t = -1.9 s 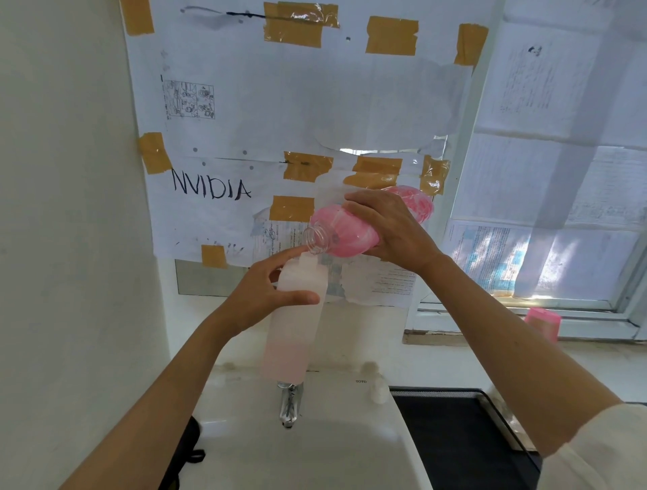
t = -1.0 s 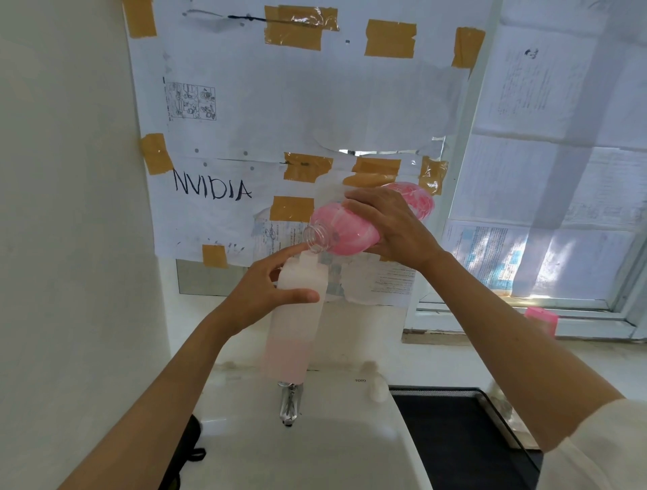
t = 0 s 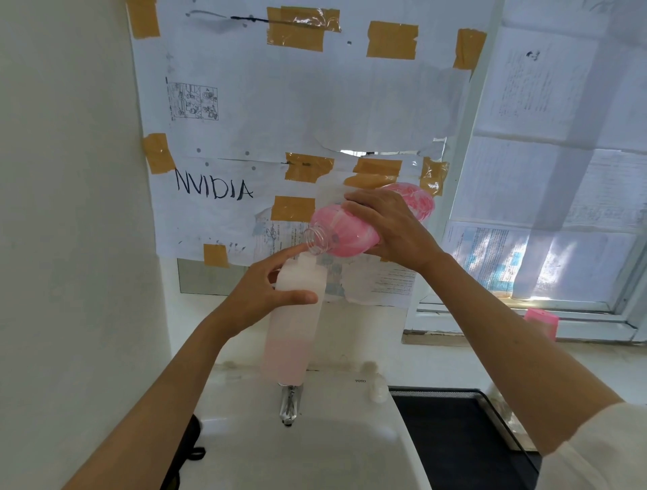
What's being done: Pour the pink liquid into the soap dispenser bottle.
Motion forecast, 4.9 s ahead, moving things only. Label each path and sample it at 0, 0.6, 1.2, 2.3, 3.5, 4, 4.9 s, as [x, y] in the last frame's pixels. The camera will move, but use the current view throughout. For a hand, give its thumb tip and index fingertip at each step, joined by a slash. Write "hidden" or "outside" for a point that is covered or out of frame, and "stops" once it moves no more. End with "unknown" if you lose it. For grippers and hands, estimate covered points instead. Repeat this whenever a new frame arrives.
pink SoSoft bottle: [370, 219] [361, 236] [356, 289] [346, 346] stops
translucent soap dispenser bottle: [295, 320] [296, 319] [304, 323] [303, 326] [155, 379] [146, 384] [196, 382]
dispenser pump with tube: hidden hidden hidden hidden [218, 371] [213, 370] [244, 250]
left hand: [318, 295]/[312, 242] [325, 296]/[307, 233] [325, 301]/[299, 238] [319, 316]/[290, 260] [171, 355]/[127, 309] [162, 367]/[123, 322] [214, 363]/[182, 333]
right hand: [345, 250]/[343, 202] [337, 259]/[345, 208] [331, 292]/[353, 251] [344, 350]/[357, 317] [233, 373]/[232, 360] [220, 391]/[218, 371] [245, 228]/[243, 239]

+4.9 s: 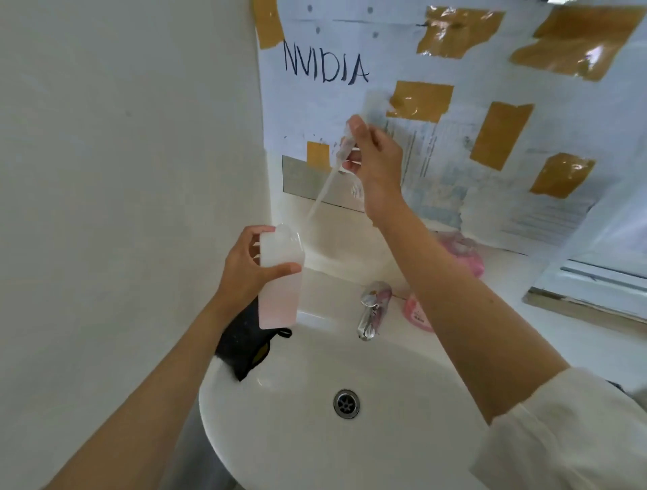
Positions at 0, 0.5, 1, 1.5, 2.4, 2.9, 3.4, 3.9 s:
translucent soap dispenser bottle: [281, 279] [307, 290] [330, 275] [349, 269] [355, 268] [340, 273] [309, 276] [292, 282]
dispenser pump with tube: [345, 150] [360, 130] [342, 159] [362, 182] [365, 182] [353, 193] [313, 197] [295, 203]
left hand: [299, 266]/[274, 231] [327, 274]/[298, 230] [350, 255]/[322, 205] [376, 250]/[342, 191] [386, 252]/[346, 188] [365, 257]/[334, 199] [329, 257]/[290, 204] [313, 262]/[274, 209]
right hand: [349, 121]/[346, 136] [359, 105]/[354, 114] [332, 167]/[334, 165] [336, 194]/[356, 195] [340, 204]/[352, 206] [338, 211]/[345, 219] [315, 215]/[308, 206] [283, 225]/[288, 226]

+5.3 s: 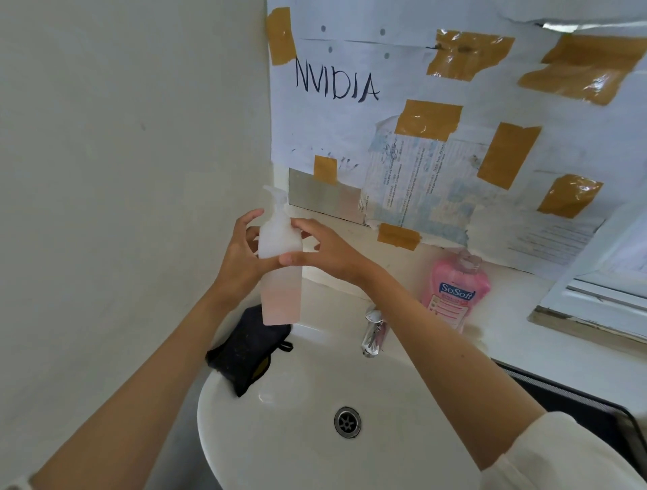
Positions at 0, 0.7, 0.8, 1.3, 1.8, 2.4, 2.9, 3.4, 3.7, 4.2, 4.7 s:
translucent soap dispenser bottle: [280, 271] [305, 259] [309, 259] [318, 268] [317, 267] [315, 269] stops
dispenser pump with tube: [279, 202] [308, 208] [311, 214] [323, 228] [319, 227] [319, 223] [322, 233] stops
left hand: [292, 255]/[263, 209] [320, 263]/[306, 222] [322, 269]/[309, 230] [325, 276]/[320, 242] [325, 273]/[319, 242] [323, 275]/[318, 236] [314, 280]/[293, 236] [308, 301]/[288, 260] [301, 318]/[294, 282] [280, 365]/[282, 318] [383, 369]/[381, 320]
right hand: [278, 256]/[284, 222] [302, 250]/[312, 222] [304, 254]/[315, 225] [315, 262]/[325, 236] [312, 245]/[323, 230] [322, 232]/[305, 237] [344, 240]/[316, 221] [367, 263]/[347, 250] [380, 280]/[361, 266] [398, 341]/[378, 323] [495, 386]/[480, 362]

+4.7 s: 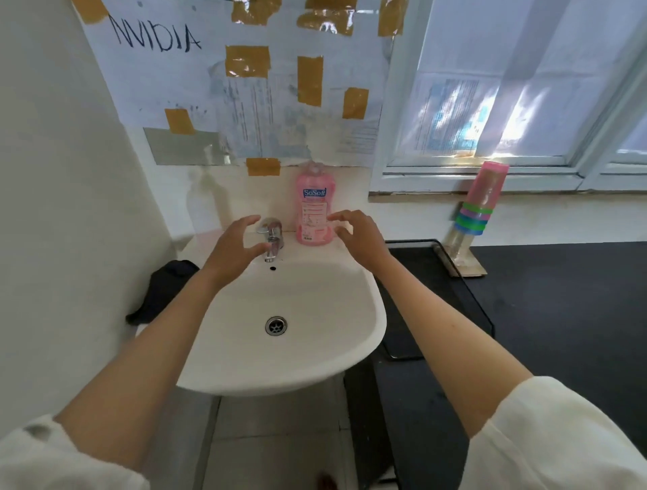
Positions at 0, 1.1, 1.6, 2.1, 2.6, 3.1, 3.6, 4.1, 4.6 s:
pink SoSoft bottle: [314, 205] [314, 203] [313, 207] [312, 209] [309, 202] [228, 260] [138, 411] [187, 489] [218, 480]
white bottle cap: hidden [344, 176] [315, 157] [313, 170] [306, 162] [215, 190] [116, 340] [176, 445] [209, 456]
left hand: [270, 243]/[260, 215] [320, 199]/[297, 173] [319, 202]/[300, 180] [317, 201]/[299, 180] [310, 196]/[295, 171] [218, 254]/[197, 210] [120, 422]/[84, 366] outside/[160, 465] [218, 487]/[200, 475]
right hand: [337, 226]/[328, 218] [335, 179]/[351, 171] [312, 163]/[319, 145] [305, 182]/[316, 155] [310, 195]/[325, 170] [230, 251]/[251, 212] [138, 415]/[162, 343] [194, 489]/[196, 439] [228, 475]/[221, 450]

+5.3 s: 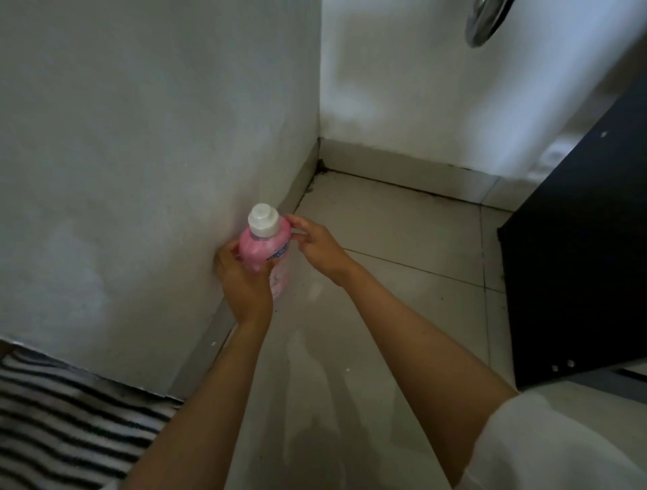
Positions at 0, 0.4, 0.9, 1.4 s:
white bottle cap: [264, 219] [258, 231] [258, 227] [255, 223]
left hand: [269, 259]/[242, 245] [264, 268]/[241, 257] [264, 262]/[240, 257] [270, 284]/[239, 269]
right hand: [305, 250]/[290, 223] [292, 256]/[281, 231] [284, 298]/[275, 269] [301, 290]/[303, 251]

